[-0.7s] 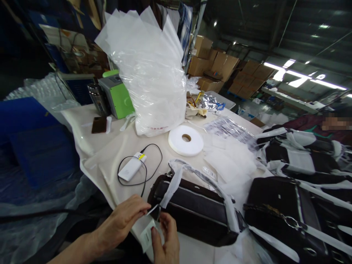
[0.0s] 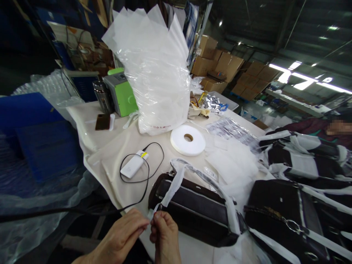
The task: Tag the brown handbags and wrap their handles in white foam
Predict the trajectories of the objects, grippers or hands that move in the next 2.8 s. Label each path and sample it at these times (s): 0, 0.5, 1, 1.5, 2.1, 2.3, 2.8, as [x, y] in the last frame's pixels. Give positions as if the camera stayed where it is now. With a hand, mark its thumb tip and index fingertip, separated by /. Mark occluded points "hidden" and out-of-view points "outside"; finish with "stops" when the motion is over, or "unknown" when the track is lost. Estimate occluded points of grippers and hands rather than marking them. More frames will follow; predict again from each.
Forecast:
white hang tag with string: hidden hidden hidden hidden [158, 217] [147, 235] [146, 242]
left hand: [142, 226]/[152, 228] [146, 226]/[151, 224] [153, 212]/[152, 215] [147, 207]/[144, 213] [152, 213]/[148, 216] [151, 219]/[145, 218] [147, 225]/[142, 228]
right hand: [157, 214]/[156, 220] [155, 216]/[155, 224] [159, 220]/[160, 223] [153, 223]/[157, 218] [154, 224]/[156, 220] [154, 227]/[154, 228] [151, 242]/[149, 232]

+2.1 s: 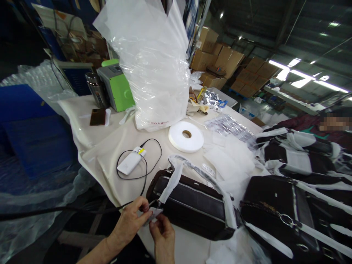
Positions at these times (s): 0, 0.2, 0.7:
white hang tag with string: [155, 213] [144, 232] [143, 239]
left hand: [149, 210]/[145, 212] [148, 216]/[143, 215] [144, 222]/[139, 225]
right hand: [151, 221]/[153, 216] [151, 224]/[152, 224] [149, 239]/[146, 229]

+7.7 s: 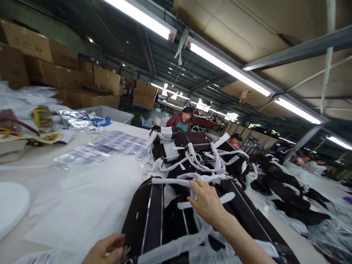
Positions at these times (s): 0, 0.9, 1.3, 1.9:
dark brown handbag with leopard charm: [146, 219] outside hidden hidden
left hand: [124, 244]/[128, 236] outside unknown
right hand: [194, 192]/[191, 180] [152, 156]/[151, 148] unknown

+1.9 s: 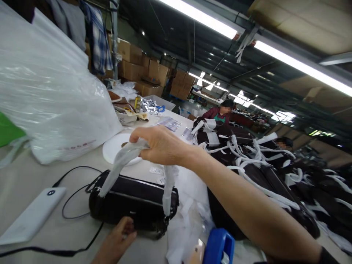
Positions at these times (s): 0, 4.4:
dark brown handbag with leopard charm: [134, 201] [124, 203]
left hand: [135, 231]/[135, 225] [176, 198]/[179, 206]
right hand: [145, 147]/[132, 146] [167, 243]/[169, 224]

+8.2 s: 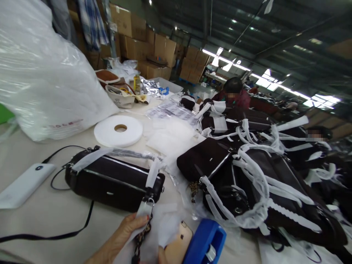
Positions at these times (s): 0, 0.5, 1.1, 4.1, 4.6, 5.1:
white foam sheet: [153, 233] [146, 241] [141, 235] [137, 213] [123, 236] [125, 233]
piece of clear tape: hidden hidden hidden hidden outside [170, 231]
left hand: [150, 217]/[151, 217] [149, 216]/[152, 217] [144, 217]/[150, 211] [142, 215]/[145, 215] [145, 213]/[149, 205] [140, 215]/[149, 212]

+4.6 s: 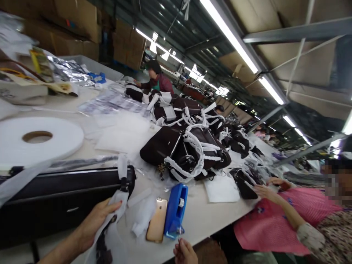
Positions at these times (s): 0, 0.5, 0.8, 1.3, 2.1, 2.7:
white foam sheet: [109, 235] [113, 228] [116, 232] [121, 231] [116, 228] [122, 225]
piece of clear tape: [179, 232] [152, 204] [117, 202] hidden hidden hidden
left hand: [126, 205]/[127, 199] [123, 206]/[129, 202] [121, 212]/[127, 207] [124, 213]/[131, 205] [121, 210]/[124, 205] [119, 215]/[118, 201]
right hand: [181, 236]/[178, 239] [148, 215]/[146, 217] [118, 203]/[112, 207] [121, 205]/[116, 203] [123, 204]/[123, 206] [122, 203]/[124, 205]

